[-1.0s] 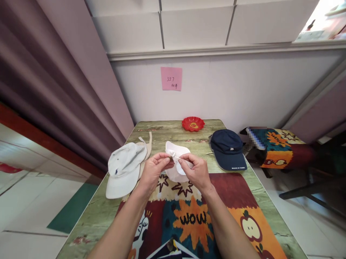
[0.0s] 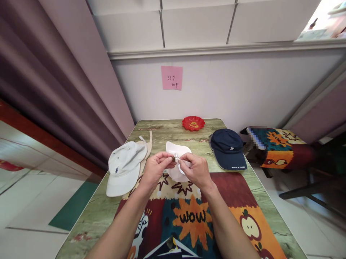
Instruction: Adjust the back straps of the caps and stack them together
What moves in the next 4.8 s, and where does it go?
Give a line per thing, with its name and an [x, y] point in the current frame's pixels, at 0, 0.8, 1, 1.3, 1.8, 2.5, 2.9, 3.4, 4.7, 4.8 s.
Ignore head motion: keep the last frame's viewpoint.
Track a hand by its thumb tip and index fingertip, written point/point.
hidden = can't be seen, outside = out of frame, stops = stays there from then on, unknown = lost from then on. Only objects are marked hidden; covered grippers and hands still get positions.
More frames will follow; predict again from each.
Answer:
white CK logo cap: [176, 162] [176, 164] [177, 164] [177, 165] [178, 164] [179, 164] [179, 164] [174, 169] [174, 182] [175, 183]
left hand: [175, 158]/[173, 157] [175, 161]/[173, 160] [177, 162]/[175, 162] [174, 161]/[171, 161] [172, 160]/[170, 160] [173, 157]/[171, 154] [180, 164]/[179, 163] [165, 160]/[162, 165] [153, 157]/[163, 161] [151, 155]/[163, 159]
right hand: [181, 161]/[179, 163] [183, 162]/[181, 164] [181, 163]/[178, 165] [181, 165]/[181, 166] [186, 160]/[182, 162] [178, 165]/[180, 167] [177, 167]/[179, 169] [182, 163]/[183, 168] [200, 173]/[189, 167] [202, 173]/[190, 165]

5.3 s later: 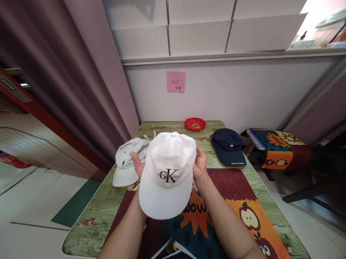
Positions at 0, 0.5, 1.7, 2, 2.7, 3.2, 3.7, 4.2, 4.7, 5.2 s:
white CK logo cap: [168, 173] [167, 173] [176, 152] [176, 151] [182, 147] [229, 137] [228, 142] [226, 142] [227, 145] [227, 145]
left hand: [135, 154]/[168, 144] [155, 148]/[169, 145] [154, 137]/[176, 133] [158, 137]/[175, 132] [166, 144]/[173, 143] [179, 171]/[182, 174] [179, 171]/[182, 175] [178, 172]/[182, 176] [160, 161]/[161, 160] [131, 145]/[131, 145]
right hand: [195, 144]/[185, 142] [199, 144]/[180, 142] [192, 145]/[176, 144] [193, 144]/[177, 144] [197, 158]/[197, 154] [237, 151]/[238, 149] [235, 157]/[237, 160] [226, 149]/[249, 146] [210, 155]/[225, 147] [183, 164]/[182, 162]

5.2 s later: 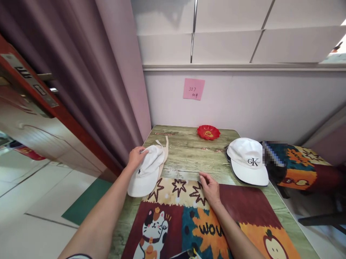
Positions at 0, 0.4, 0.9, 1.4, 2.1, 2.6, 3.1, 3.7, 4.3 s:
white polo logo cap: [146, 169] [146, 167] [182, 157] [198, 174] [198, 158] [197, 166] [198, 166] [197, 165] [196, 165]
left hand: [148, 151]/[148, 150] [142, 147]/[144, 147] [173, 142]/[174, 141] [176, 144]/[178, 145] [185, 144]/[185, 147] [191, 159]/[191, 158] [190, 160]/[188, 159] [192, 160]/[192, 155] [189, 155]/[187, 156]
right hand: [202, 177]/[200, 174] [190, 170]/[188, 169] [200, 157]/[191, 149] [206, 157]/[200, 154] [210, 156]/[208, 152] [205, 167]/[205, 171] [210, 152]/[205, 157] [197, 157]/[195, 159] [201, 154]/[196, 155]

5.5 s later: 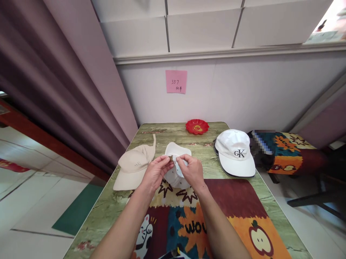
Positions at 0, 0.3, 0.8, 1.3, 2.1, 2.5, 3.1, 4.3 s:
left hand: [171, 159]/[168, 158] [171, 159]/[169, 159] [174, 161]/[172, 160] [172, 160]/[170, 159] [174, 162]/[171, 161] [177, 162]/[175, 161] [177, 164]/[176, 161] [172, 166]/[172, 168]
right hand: [178, 158]/[177, 162] [178, 159]/[177, 163] [177, 160]/[177, 164] [181, 161]/[179, 164] [180, 162]/[178, 164] [176, 164]/[178, 163] [178, 164]/[177, 163] [186, 165]/[187, 166]

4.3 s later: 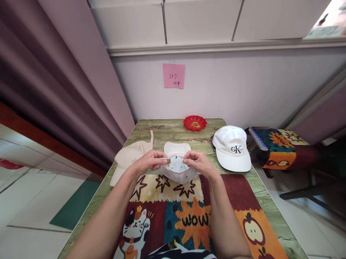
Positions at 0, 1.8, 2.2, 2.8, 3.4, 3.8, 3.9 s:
white polo logo cap: [178, 163] [173, 166] [172, 167] [174, 171] [174, 170] [176, 164] [178, 164]
right hand: [183, 161]/[184, 162] [202, 165]/[198, 149] [189, 161]/[181, 160] [195, 152]/[190, 144] [208, 147]/[186, 139] [195, 145]/[183, 142] [195, 145]/[182, 142]

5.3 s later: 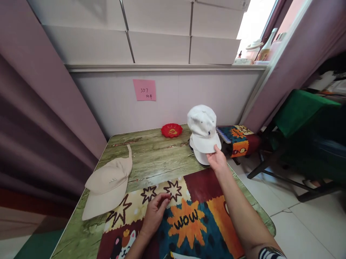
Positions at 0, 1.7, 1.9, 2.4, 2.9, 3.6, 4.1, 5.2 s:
white polo logo cap: [204, 129] [207, 149] stops
beige cap: [108, 185] [108, 185] [108, 185] [111, 187] [123, 183] [157, 184] [159, 193] [161, 198]
left hand: [170, 200]/[171, 199] [126, 185]/[125, 183] unknown
right hand: [214, 145]/[214, 143] [175, 167]/[175, 172] unknown

